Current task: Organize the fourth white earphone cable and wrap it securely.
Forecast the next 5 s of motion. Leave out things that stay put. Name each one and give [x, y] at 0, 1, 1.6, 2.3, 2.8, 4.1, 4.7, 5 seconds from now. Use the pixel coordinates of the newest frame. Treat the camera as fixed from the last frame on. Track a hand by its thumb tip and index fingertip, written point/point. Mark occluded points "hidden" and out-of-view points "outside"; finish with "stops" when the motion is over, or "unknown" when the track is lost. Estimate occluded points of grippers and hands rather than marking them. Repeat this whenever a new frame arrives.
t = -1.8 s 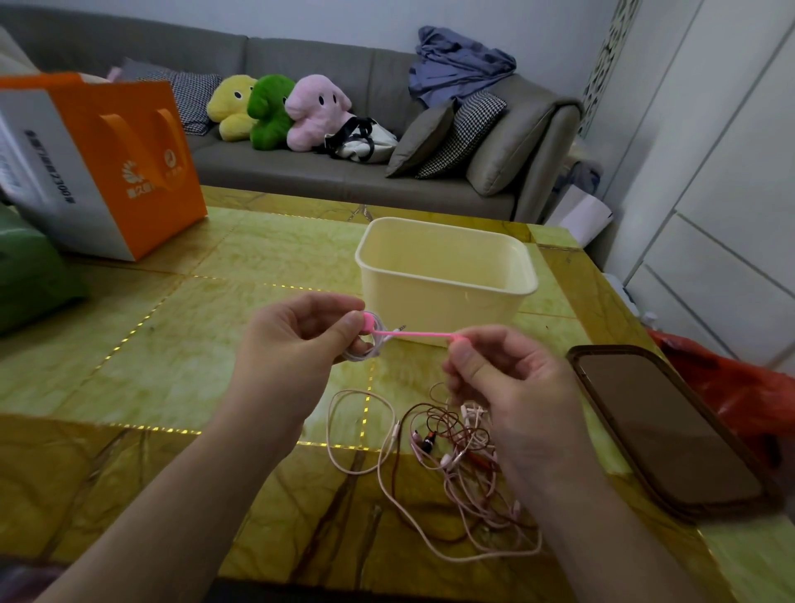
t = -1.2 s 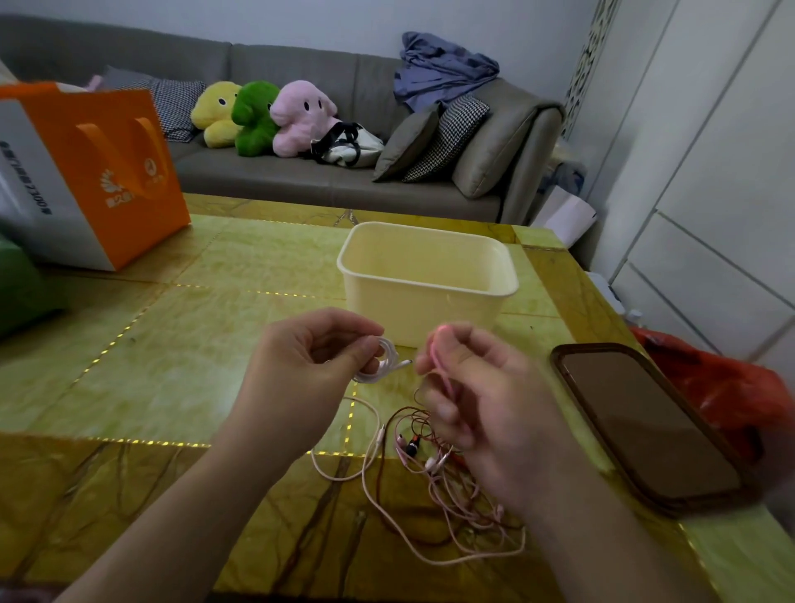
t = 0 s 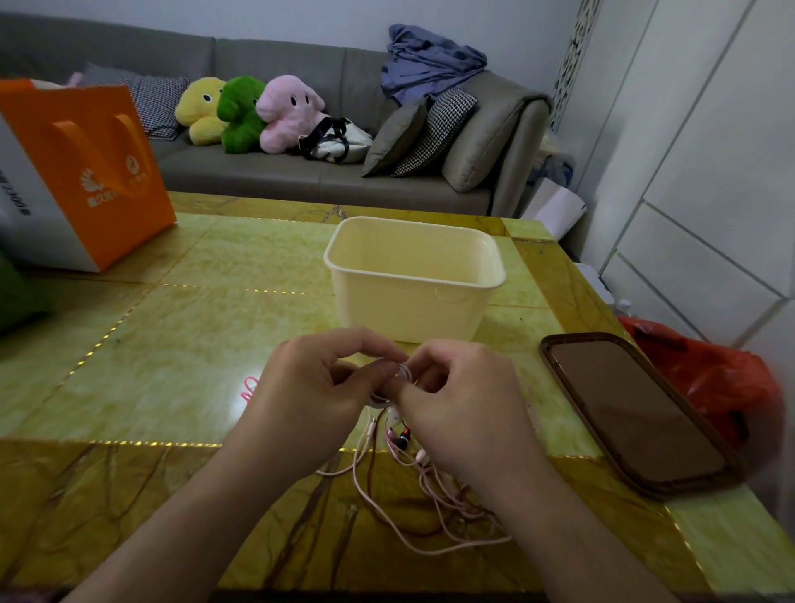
coiled white earphones: [391, 383] [387, 371] [407, 381] [409, 403] [405, 405] [393, 383] [385, 397] [387, 399]
pink silicone cable tie: hidden hidden hidden [403, 356] [403, 372] [386, 357] [385, 371] [397, 358]
left hand: [388, 363]/[404, 358] [378, 361]/[387, 349] [395, 377]/[408, 361] [400, 384]/[399, 372] [403, 383]/[410, 383] [381, 359]/[390, 352] [386, 373]/[393, 371] [386, 369]/[393, 370]
right hand: [389, 373]/[406, 388] [397, 375]/[403, 370] [416, 352]/[411, 374] [417, 342]/[405, 361] [431, 366]/[413, 351] [402, 380]/[404, 350] [391, 380]/[394, 369] [398, 366]/[402, 364]

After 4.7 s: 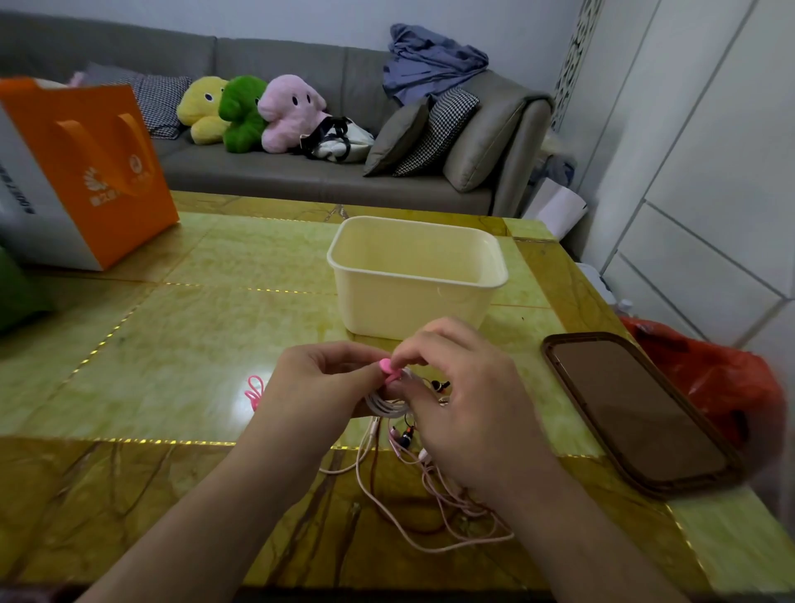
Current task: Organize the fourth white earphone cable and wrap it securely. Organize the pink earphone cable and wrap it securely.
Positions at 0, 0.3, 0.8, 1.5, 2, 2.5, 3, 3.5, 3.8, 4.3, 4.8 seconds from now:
coiled white earphones: [389, 395] [391, 398] [403, 396] [401, 410] [401, 403] [430, 376] [456, 367] [469, 301] [409, 284] hidden hidden
pink silicone cable tie: [389, 369] [401, 357] [411, 357] [410, 371] [407, 365] [444, 342] [476, 345] [496, 284] [413, 266] hidden hidden
pale pink earphone cable: [404, 476] [404, 476] [404, 476] [404, 476] [404, 476] [404, 476] [404, 476] [404, 476] [404, 476] [404, 476] [436, 439]
tangled dark red and pink earphones: [437, 479] [437, 479] [437, 479] [437, 479] [437, 479] [437, 479] [437, 479] [437, 479] [437, 479] [437, 479] [461, 474]
left hand: [390, 372]/[397, 370] [389, 368]/[397, 369] [401, 374]/[412, 371] [397, 378]/[403, 385] [400, 368]/[404, 368] [414, 349]/[424, 343] [401, 312]/[399, 271] [387, 333]/[382, 326] [385, 330]/[387, 316] [402, 342]/[383, 261] [413, 435]/[436, 427]
right hand: [395, 379]/[398, 367] [401, 365]/[406, 363] [413, 356]/[416, 368] [414, 380]/[402, 370] [406, 374]/[407, 367] [443, 343]/[448, 342] [464, 348]/[469, 353] [484, 295]/[481, 294] [414, 264]/[419, 261] [528, 344]/[506, 340] [442, 399]/[466, 429]

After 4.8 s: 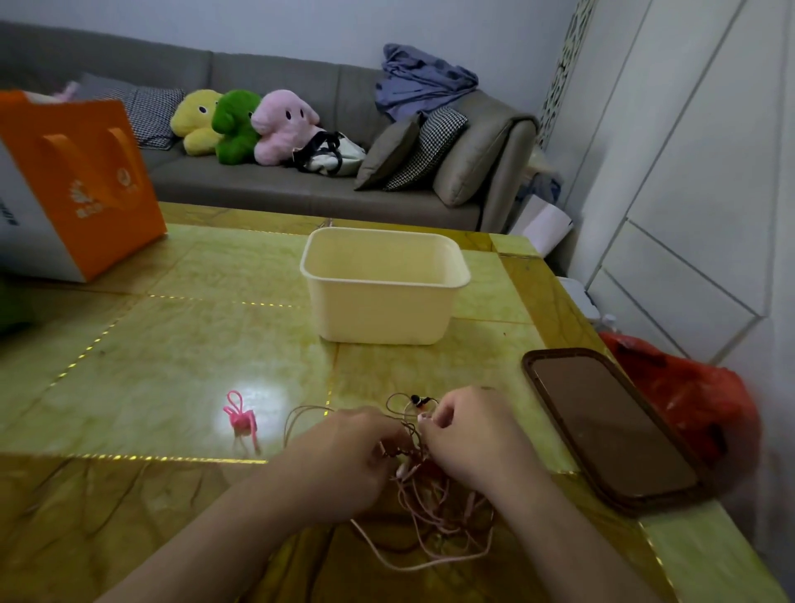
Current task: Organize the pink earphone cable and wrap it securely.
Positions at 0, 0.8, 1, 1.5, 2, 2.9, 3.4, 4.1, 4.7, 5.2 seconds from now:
pale pink earphone cable: [410, 456] [457, 343] [436, 337] [409, 351] [419, 311] [379, 361] [432, 328] [397, 380] [441, 333] [397, 379]
tangled dark red and pink earphones: [435, 491] [446, 459] [441, 472] [411, 461] [403, 458] [383, 468] [383, 468] [383, 468] [375, 464] [375, 473]
left hand: [389, 451]/[412, 443] [396, 389]/[407, 357] [432, 389]/[442, 367] [392, 328]/[410, 346] [357, 318]/[365, 356] [387, 357]/[367, 390] [366, 344]/[349, 385] [388, 365]/[391, 384] [342, 355]/[352, 357] [391, 376]/[403, 370]
right hand: [420, 415]/[442, 445] [487, 317]/[480, 346] [457, 321]/[447, 349] [437, 397]/[421, 343] [489, 311]/[466, 336] [406, 411]/[410, 323] [532, 314]/[519, 344] [387, 397]/[376, 352] [547, 330]/[549, 360] [403, 380]/[387, 364]

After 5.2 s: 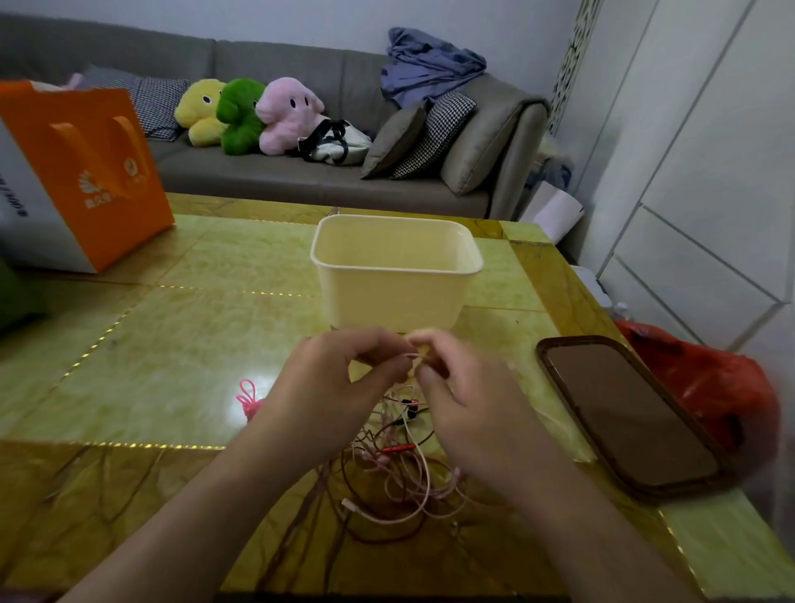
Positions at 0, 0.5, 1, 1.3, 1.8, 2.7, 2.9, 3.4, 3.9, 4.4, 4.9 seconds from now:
pale pink earphone cable: [416, 364] [458, 316] [430, 317] [401, 320] [387, 323] [457, 326] [458, 319] [469, 304] [462, 299] stops
tangled dark red and pink earphones: [397, 460] [396, 454] [400, 450] [381, 461] [390, 457] [416, 461] [413, 461] [412, 463] [408, 461] [407, 456] [393, 459]
left hand: [407, 363]/[419, 357] [382, 364]/[389, 359] [399, 342]/[404, 331] [401, 356]/[407, 343] [391, 343]/[396, 336] [409, 393]/[413, 378] [405, 392]/[406, 386] [396, 398]/[396, 397] [406, 389]/[393, 401] [395, 380]/[404, 370] [387, 371]/[396, 337]
right hand: [418, 367]/[402, 351] [543, 293]/[514, 311] [454, 359]/[476, 312] [388, 373]/[403, 301] [426, 363]/[443, 335] [479, 320]/[463, 332] [502, 308]/[475, 318] [536, 294]/[514, 297] [539, 294]/[528, 301] [526, 301]/[514, 307] [522, 301]/[509, 309]

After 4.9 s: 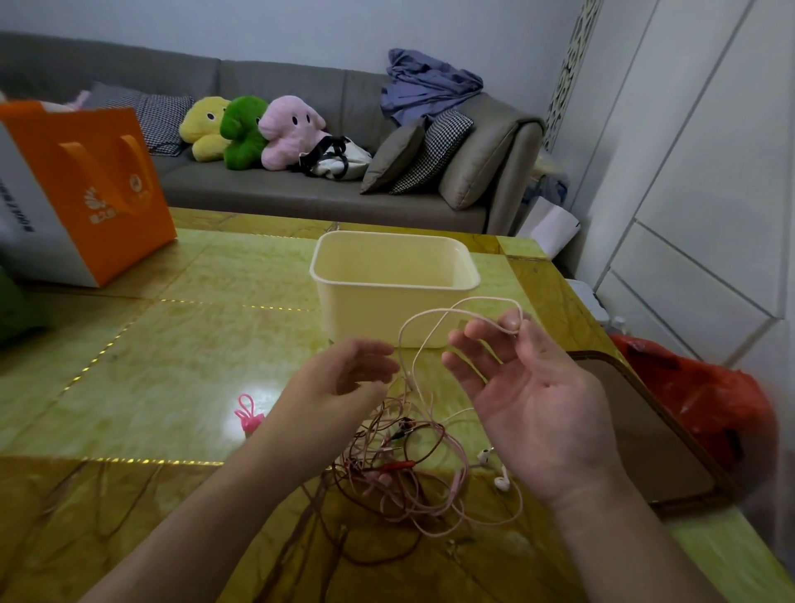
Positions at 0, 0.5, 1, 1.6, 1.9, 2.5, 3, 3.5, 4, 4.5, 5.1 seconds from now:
pale pink earphone cable: [453, 317] [441, 324] [401, 387] [393, 383] [385, 370] [418, 408] [373, 351] [410, 397] [380, 352] [415, 402] [377, 354]
left hand: [384, 387]/[393, 353] [379, 360]/[396, 371] [405, 386]/[420, 392] [393, 388]/[422, 365] [385, 371]/[395, 348] [419, 407]/[438, 423] [372, 355]/[383, 324] [395, 401]/[428, 400] [381, 358]/[399, 336] [403, 401]/[431, 399] [376, 355]/[389, 337]
right hand: [516, 320]/[503, 328] [504, 332]/[494, 342] [417, 392]/[388, 379] [416, 380]/[402, 388] [394, 403]/[395, 430] [425, 371]/[428, 399] [393, 399]/[396, 433] [425, 380]/[431, 405] [395, 395]/[390, 417] [425, 383]/[433, 406] [386, 412]/[390, 441]

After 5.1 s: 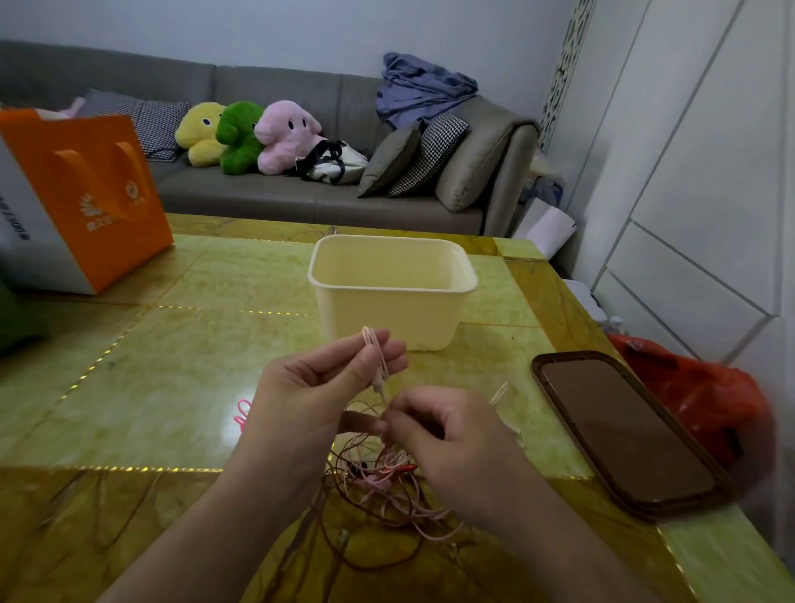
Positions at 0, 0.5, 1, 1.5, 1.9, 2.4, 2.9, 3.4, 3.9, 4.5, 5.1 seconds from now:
pale pink earphone cable: [376, 358] [418, 417] [384, 354] [409, 401] [371, 354] [410, 410] [398, 393] [362, 365] [398, 412] [390, 395] [359, 380]
left hand: [376, 359]/[388, 341] [407, 407]/[437, 416] [379, 371]/[392, 343] [409, 398]/[429, 400] [365, 351]/[386, 342] [403, 401]/[419, 423] [408, 377]/[419, 391] [379, 357]/[388, 361] [410, 413]/[417, 433] [384, 382]/[380, 424] [356, 352]/[326, 407]
right hand: [387, 416]/[391, 445] [426, 372]/[433, 402] [396, 412]/[406, 440] [427, 370]/[421, 397] [402, 399]/[388, 419] [423, 390]/[421, 399] [422, 377]/[416, 406] [382, 424]/[393, 449] [404, 404]/[419, 415] [434, 391]/[429, 384] [438, 379]/[440, 405]

